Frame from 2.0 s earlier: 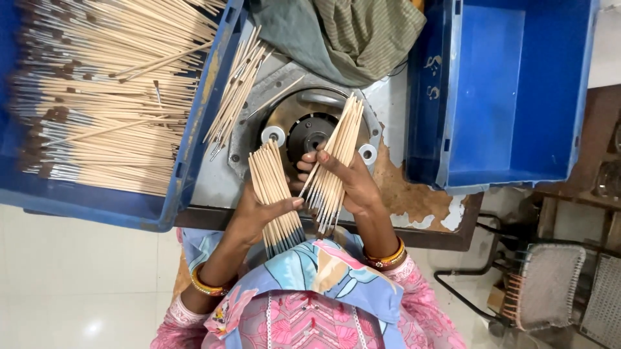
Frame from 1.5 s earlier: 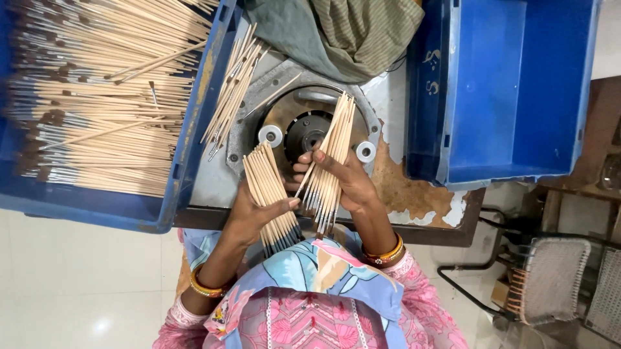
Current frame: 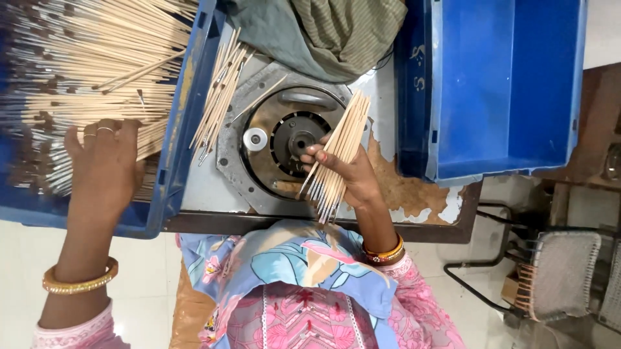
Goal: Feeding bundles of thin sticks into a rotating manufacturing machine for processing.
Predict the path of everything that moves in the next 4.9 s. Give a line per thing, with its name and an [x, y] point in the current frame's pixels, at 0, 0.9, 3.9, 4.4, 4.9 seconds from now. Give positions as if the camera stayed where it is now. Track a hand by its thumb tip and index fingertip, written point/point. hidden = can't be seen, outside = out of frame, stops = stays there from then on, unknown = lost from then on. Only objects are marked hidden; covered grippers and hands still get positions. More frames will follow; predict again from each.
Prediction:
bundle of wooden-handled paintbrushes: [102, 147] [57, 156] stops
bundle of wooden-handled paintbrushes: [337, 157] [457, 177] hidden hidden [435, 172]
left hand: [136, 159]/[134, 124] outside [70, 25]/[60, 13] [74, 19]/[67, 2] [56, 11]/outside
right hand: [322, 155]/[323, 141] [449, 156]/[448, 149] unknown

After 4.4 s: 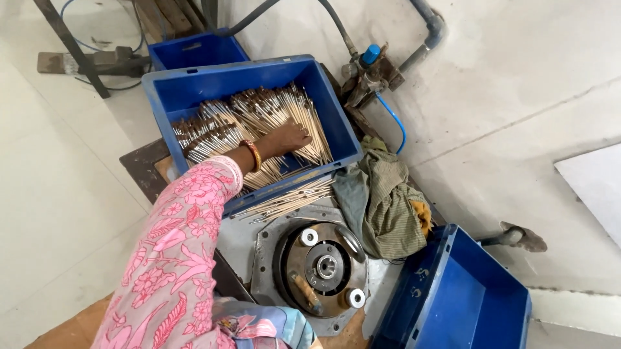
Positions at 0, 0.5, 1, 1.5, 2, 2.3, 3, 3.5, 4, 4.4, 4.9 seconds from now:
thick bundle of wooden-handled paintbrushes: [283, 122] [283, 119] [311, 106] [268, 98] [314, 204] [289, 302] [282, 297] [263, 291] [269, 293] [287, 293] [255, 291]
small bunch of wooden-handled paintbrushes: hidden hidden hidden hidden hidden hidden hidden [383, 314] [364, 283] [327, 292] [349, 278]
left hand: [296, 143]/[302, 138] [293, 136]/[296, 131] [320, 122]/[319, 98] [281, 94]/[272, 72] [332, 193]/[317, 172] [311, 292]/[320, 281] [305, 299]/[312, 275] [284, 277]/[286, 267] [293, 285]/[295, 267] [309, 301]/[320, 283] [280, 279]/[282, 269]

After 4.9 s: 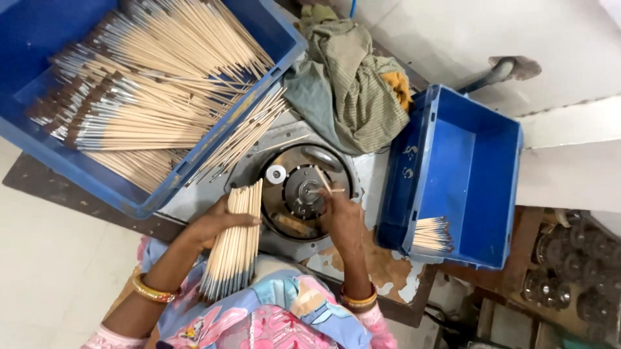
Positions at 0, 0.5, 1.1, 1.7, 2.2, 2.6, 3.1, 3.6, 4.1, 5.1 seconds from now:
thick bundle of wooden-handled paintbrushes: [236, 240] [254, 240] [233, 243] [260, 241] [239, 240] [258, 235] [234, 239] [254, 232] [241, 238] [237, 246]
small bunch of wooden-handled paintbrushes: [328, 187] [286, 217] [329, 189] [306, 230] [324, 191] [296, 220] [318, 190] [359, 212] [331, 199] [328, 199]
left hand: [255, 220]/[256, 204] [281, 230]/[283, 207] [256, 226]/[254, 205] [287, 237]/[293, 211] [260, 225]/[258, 207] [287, 232]/[291, 207] [257, 220]/[250, 200] [277, 224]/[274, 199] [262, 224]/[259, 202] [255, 231]/[256, 212]
right hand: [326, 193]/[328, 193] [299, 217]/[300, 206] [329, 199]/[333, 197] [304, 235]/[298, 225] [327, 202]/[329, 194] [309, 221]/[307, 214] [325, 199]/[324, 187] [333, 216]/[330, 208] [320, 202]/[317, 196] [331, 204]/[333, 198]

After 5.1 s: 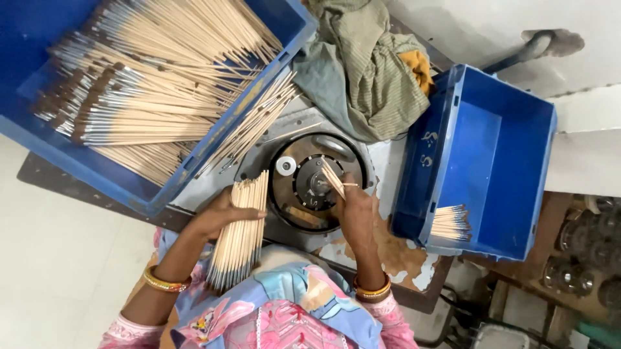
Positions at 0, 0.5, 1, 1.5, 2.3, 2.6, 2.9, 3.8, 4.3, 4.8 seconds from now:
thick bundle of wooden-handled paintbrushes: [241, 231] [248, 221] [240, 229] [250, 224] [256, 221] [243, 225] [262, 223] [241, 231] [268, 223] [249, 228]
small bunch of wooden-handled paintbrushes: [335, 182] [306, 208] [324, 183] [367, 196] [385, 203] [326, 180] [318, 197] [327, 190] [316, 210] [320, 183]
left hand: [258, 215]/[260, 195] [274, 224]/[278, 194] [261, 215]/[261, 199] [276, 216]/[275, 192] [280, 211]/[276, 192] [262, 209]/[261, 194] [283, 223]/[284, 190] [261, 211]/[258, 192] [291, 228]/[295, 193] [270, 215]/[265, 191]
right hand: [338, 187]/[340, 182] [305, 215]/[308, 203] [329, 192]/[331, 183] [349, 201]/[345, 193] [348, 208]/[346, 204] [333, 191]/[335, 184] [319, 207]/[318, 194] [334, 201]/[336, 182] [324, 215]/[326, 198] [328, 192]/[325, 179]

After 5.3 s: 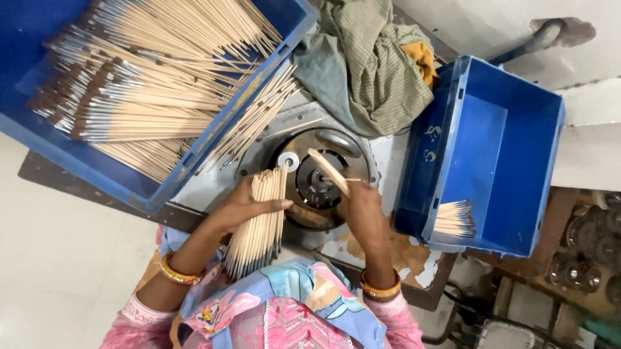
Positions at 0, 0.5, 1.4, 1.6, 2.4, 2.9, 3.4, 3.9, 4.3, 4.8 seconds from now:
small bunch of wooden-handled paintbrushes: [333, 174] [314, 207] [305, 213] [367, 188] [372, 199] [334, 179] [329, 175] [299, 207] [328, 175] [300, 214]
left hand: [285, 208]/[283, 187] [287, 223]/[285, 187] [290, 226]/[294, 195] [285, 213]/[280, 184] [286, 209]/[281, 186] [271, 214]/[260, 182] [277, 206]/[275, 187] [288, 225]/[290, 195] [274, 212]/[271, 184] [289, 226]/[292, 198]
right hand: [344, 193]/[345, 178] [320, 209]/[316, 193] [314, 219]/[311, 208] [346, 201]/[349, 189] [339, 208]/[336, 190] [329, 189]/[327, 178] [342, 189]/[344, 174] [305, 214]/[307, 197] [339, 188]/[341, 174] [314, 220]/[313, 207]

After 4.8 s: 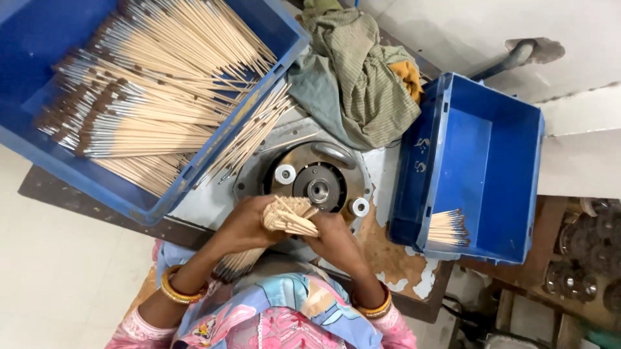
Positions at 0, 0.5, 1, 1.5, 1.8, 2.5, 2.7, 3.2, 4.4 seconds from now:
thick bundle of wooden-handled paintbrushes: [262, 233] [247, 236] [260, 235] [248, 228] [259, 236] [263, 234] [262, 228] [255, 230] [264, 227]
small bunch of wooden-handled paintbrushes: [299, 223] [318, 191] [372, 215] [335, 193] [352, 216] [302, 220] [375, 209] [334, 192] [372, 209]
left hand: [289, 235]/[291, 208] [271, 226]/[268, 200] [287, 227]/[286, 198] [269, 221]/[266, 198] [285, 228]/[283, 198] [289, 237]/[293, 208] [287, 223]/[282, 196] [275, 223]/[270, 197] [287, 218]/[282, 200]
right hand: [312, 229]/[312, 216] [330, 201]/[332, 185] [334, 216]/[334, 207] [324, 200]/[326, 190] [329, 218]/[329, 203] [307, 226]/[310, 211] [336, 216]/[339, 207] [327, 202]/[327, 190] [342, 217]/[345, 204]

